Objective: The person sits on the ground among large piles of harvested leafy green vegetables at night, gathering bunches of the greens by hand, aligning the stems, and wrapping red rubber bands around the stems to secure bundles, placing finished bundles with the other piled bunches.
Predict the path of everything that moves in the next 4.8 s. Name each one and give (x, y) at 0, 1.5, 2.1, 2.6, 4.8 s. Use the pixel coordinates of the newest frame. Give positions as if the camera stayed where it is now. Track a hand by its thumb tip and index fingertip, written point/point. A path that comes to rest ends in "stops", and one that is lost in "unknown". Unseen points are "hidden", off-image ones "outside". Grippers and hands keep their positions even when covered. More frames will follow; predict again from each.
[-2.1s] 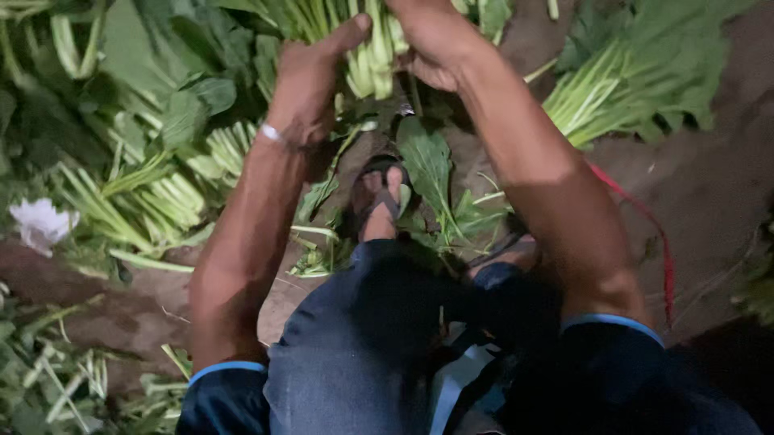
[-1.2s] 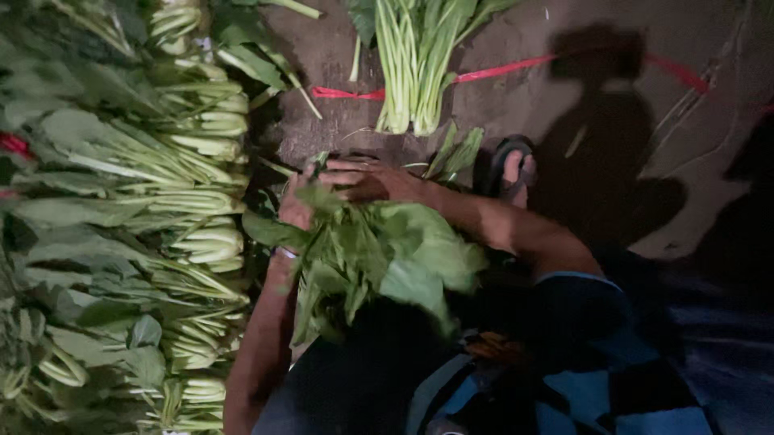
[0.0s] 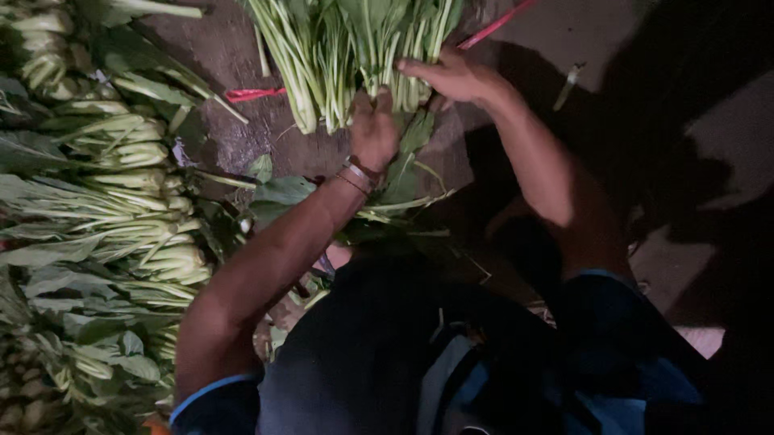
bunch of leafy greens: (399, 42) (297, 80) (297, 80) hidden hidden
bunch of leafy greens: hidden hidden (139, 169) (103, 141) (104, 176)
left hand: (388, 82)/(381, 87) (262, 99)/(251, 82) (270, 234)/(293, 228) (135, 182)/(151, 177) (50, 240)/(45, 208)
right hand: (391, 67)/(415, 45) (396, 196)/(370, 180) (365, 236)/(369, 225) (112, 170)/(107, 119) outside/(3, 131)

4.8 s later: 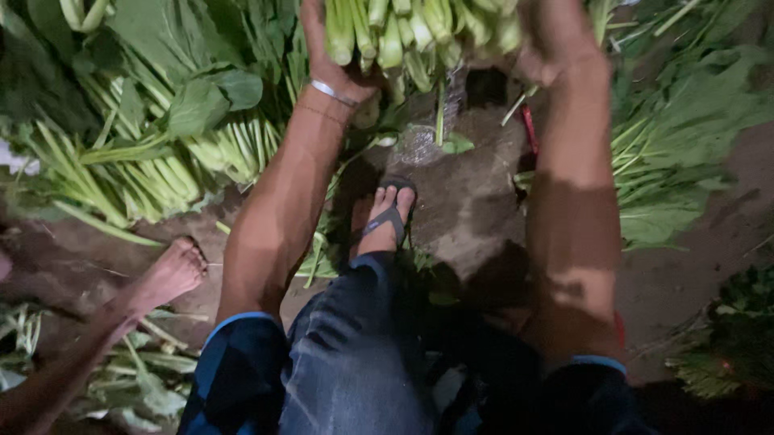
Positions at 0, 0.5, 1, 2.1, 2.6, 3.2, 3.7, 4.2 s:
bunch of leafy greens: (405, 22) (425, 16) (459, 35) (429, 54) (423, 74) (388, 49) (378, 16) (375, 22)
small bunch of leafy greens: hidden hidden hidden hidden (507, 78) (466, 227) (435, 270) (588, 204)
left hand: outside outside (428, 21)/(418, 11) (367, 32)/(454, 59) (370, 37)/(459, 54) (349, 34)/(410, 3) (344, 34)/(420, 10) (348, 39)/(417, 15)
right hand: outside outside (500, 24)/outside (421, 52)/outside (499, 128)/(469, 47) (433, 233)/(450, 209) (449, 231)/(477, 211) (548, 212)/(583, 210)

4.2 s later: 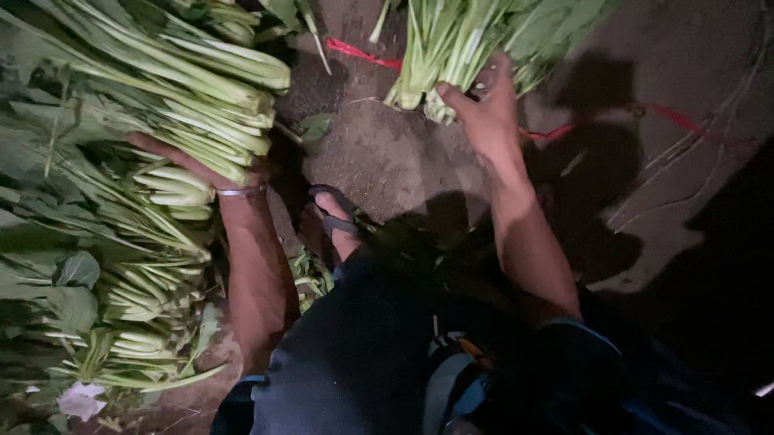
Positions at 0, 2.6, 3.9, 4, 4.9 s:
bunch of leafy greens: (163, 91) (228, 125) (552, 123) (550, 84) (555, 71)
left hand: (129, 136)/(160, 61) (263, 157)/(230, 132) (412, 165)/(393, 119) (487, 117)/(454, 52) (541, 118)/(587, 99)
right hand: (441, 88)/(478, 50) (279, 104)/(255, 81) (467, 161)/(458, 129) (519, 105)/(507, 85) (541, 86)/(548, 63)

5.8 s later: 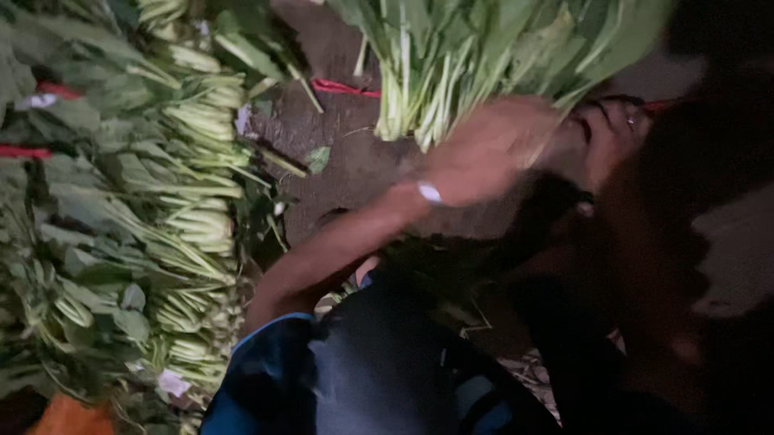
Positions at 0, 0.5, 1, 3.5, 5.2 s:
red plastic tie strip: (647, 106) (640, 120) (578, 114) (298, 69) (298, 69)
left hand: (486, 139)/(517, 120) (351, 86)/(363, 68) (362, 70)/(359, 44) unknown
right hand: (560, 126)/(566, 110) (553, 125)/(557, 113) (583, 113)/(619, 84) (199, 198)/(177, 175) (181, 244)/(168, 227)

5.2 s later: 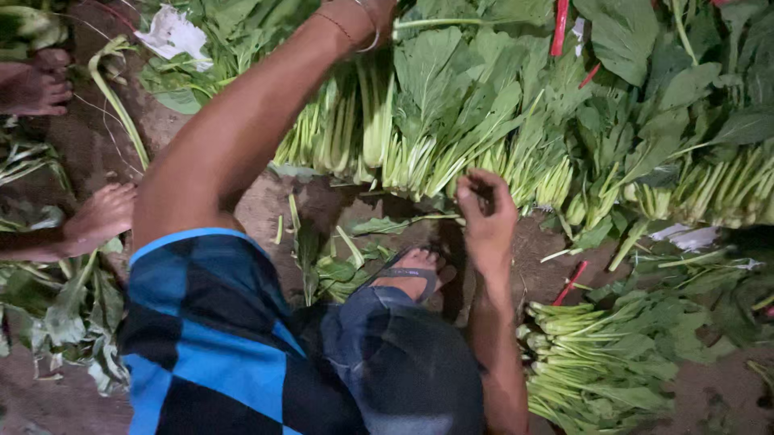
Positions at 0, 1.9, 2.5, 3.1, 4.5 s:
bunch of leafy greens: hidden (671, 185) (550, 197) (562, 196) (559, 198)
right hand: (461, 187)/(471, 170) (659, 217)/(654, 186) (537, 234)/(521, 219) (511, 280)/(583, 231) (551, 272)/(565, 258)

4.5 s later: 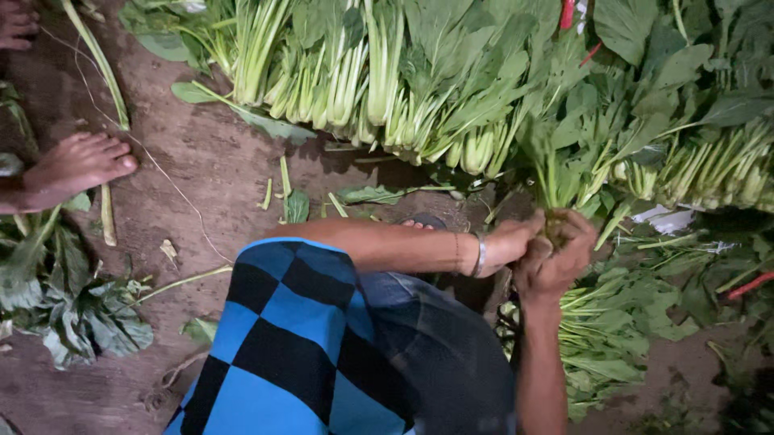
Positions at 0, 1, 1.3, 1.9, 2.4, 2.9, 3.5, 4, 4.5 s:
bunch of leafy greens: (554, 169) (520, 47) (383, 72) (407, 82) (421, 62) (431, 63) (403, 72) (411, 55) (442, 13)
left hand: (546, 213)/(556, 241) (488, 130)/(493, 123) (351, 110)/(322, 86) (387, 88)/(384, 101) (382, 24)/(420, 49) (419, 45)/(424, 62) (400, 62)/(411, 71) (407, 62)/(410, 74) (427, 33)/(436, 53)
right hand: (548, 234)/(558, 225) (500, 90)/(496, 79) (424, 130)/(446, 117) (444, 109)/(429, 112) (479, 65)/(445, 65) (486, 71)/(451, 91) (459, 108)/(441, 108) (455, 58)/(423, 64) (454, 39)/(428, 49)

